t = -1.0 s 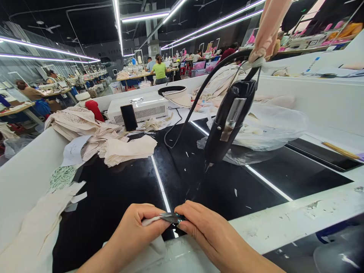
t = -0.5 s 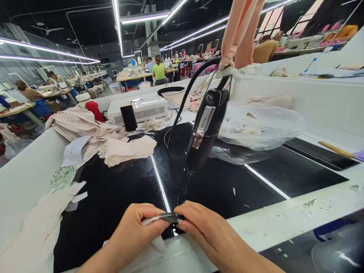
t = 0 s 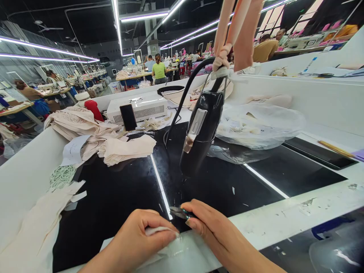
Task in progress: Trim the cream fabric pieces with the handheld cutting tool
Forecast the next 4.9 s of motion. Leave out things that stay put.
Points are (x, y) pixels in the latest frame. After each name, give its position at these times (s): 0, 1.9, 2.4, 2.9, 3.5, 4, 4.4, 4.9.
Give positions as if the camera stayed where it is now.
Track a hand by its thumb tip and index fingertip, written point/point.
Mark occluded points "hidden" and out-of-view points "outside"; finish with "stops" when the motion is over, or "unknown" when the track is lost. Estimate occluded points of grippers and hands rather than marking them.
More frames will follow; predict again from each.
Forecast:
cream fabric piece: (159, 246) (117, 209) (122, 130) (127, 145) (131, 147) (125, 146) stops
cream fabric piece: (37, 226) (37, 226) (37, 226) (37, 226) (37, 226) (37, 226) (37, 226) outside
left hand: (175, 234)/(179, 242) (122, 179)/(122, 186) (107, 131)/(109, 135) (110, 150)/(115, 153) (128, 149)/(127, 142) (91, 159)/(90, 156) (61, 204)/(53, 211) (59, 207)/(51, 215)

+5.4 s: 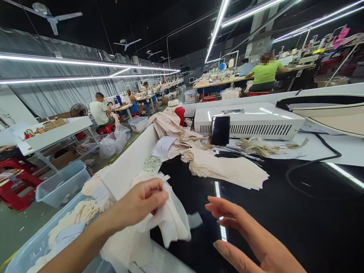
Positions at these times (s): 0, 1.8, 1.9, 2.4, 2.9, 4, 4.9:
left hand: (173, 190)/(162, 201) outside outside outside outside outside outside

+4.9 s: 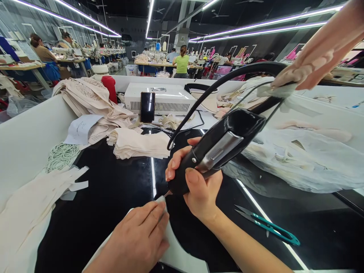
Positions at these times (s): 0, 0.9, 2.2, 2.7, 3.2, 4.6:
black handheld cutting tool: (215, 152) (216, 152) (237, 152) (300, 191) (286, 188) (275, 185)
cream fabric piece: (166, 243) (165, 242) (159, 237) (132, 217) (130, 213) (132, 216)
left hand: (172, 237)/(168, 214) (169, 234)/(167, 213) (160, 224)/(162, 207) (175, 248)/(176, 228) (172, 247)/(171, 228) (177, 251)/(173, 227)
right hand: (185, 168)/(191, 151) (188, 170)/(192, 145) (201, 173)/(202, 145) (252, 220)/(238, 170) (244, 218)/(231, 174) (238, 216)/(227, 177)

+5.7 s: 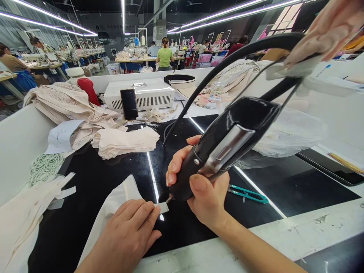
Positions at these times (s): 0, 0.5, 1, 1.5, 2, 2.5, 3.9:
black handheld cutting tool: (223, 148) (217, 151) (224, 158) (235, 156) (203, 146) (216, 145) (227, 156)
right hand: (188, 177)/(191, 148) (187, 174)/(190, 150) (188, 186)/(190, 153) (198, 184)/(198, 149) (168, 176)/(176, 144) (178, 171)/(185, 143) (189, 184)/(191, 151)

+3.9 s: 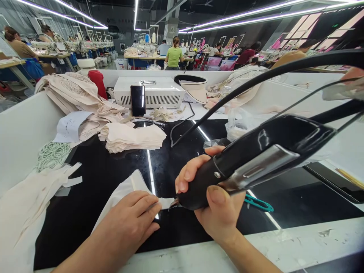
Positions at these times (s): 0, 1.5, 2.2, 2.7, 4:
black handheld cutting tool: (253, 162) (213, 145) (209, 146) (205, 147) (206, 159)
cream fabric piece: (126, 199) (141, 216) (138, 217) (139, 217) (139, 222)
left hand: (160, 219)/(162, 207) (152, 202)/(164, 185) (147, 202)/(160, 189) (148, 204)/(161, 189) (151, 203)/(165, 182)
right hand: (209, 185)/(209, 153) (188, 159)/(192, 153) (184, 159)/(190, 153) (178, 160)/(188, 153) (177, 176)/(185, 166)

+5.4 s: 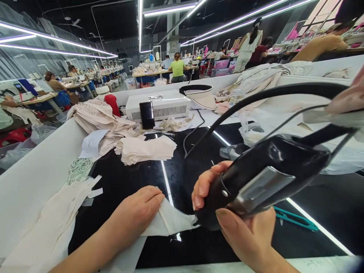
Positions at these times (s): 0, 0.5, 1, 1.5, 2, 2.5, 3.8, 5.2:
black handheld cutting tool: (259, 182) (240, 164) (188, 145) (185, 147) (195, 152) (208, 153) (259, 170) (225, 171)
cream fabric piece: (156, 224) (159, 226) (158, 225) (158, 225) (159, 226) (159, 227) (158, 217) (146, 218)
left hand: (158, 203)/(164, 200) (156, 208)/(164, 203) (154, 208)/(162, 201) (154, 209)/(162, 202) (151, 211)/(163, 203) (157, 213)/(166, 208) (167, 227)/(178, 222) (168, 232)/(183, 228)
right hand: (218, 203)/(216, 171) (204, 186)/(205, 159) (163, 158)/(173, 149) (161, 156)/(171, 149) (170, 168)/(179, 154) (181, 169)/(189, 155) (219, 190)/(220, 161) (192, 183)/(198, 171)

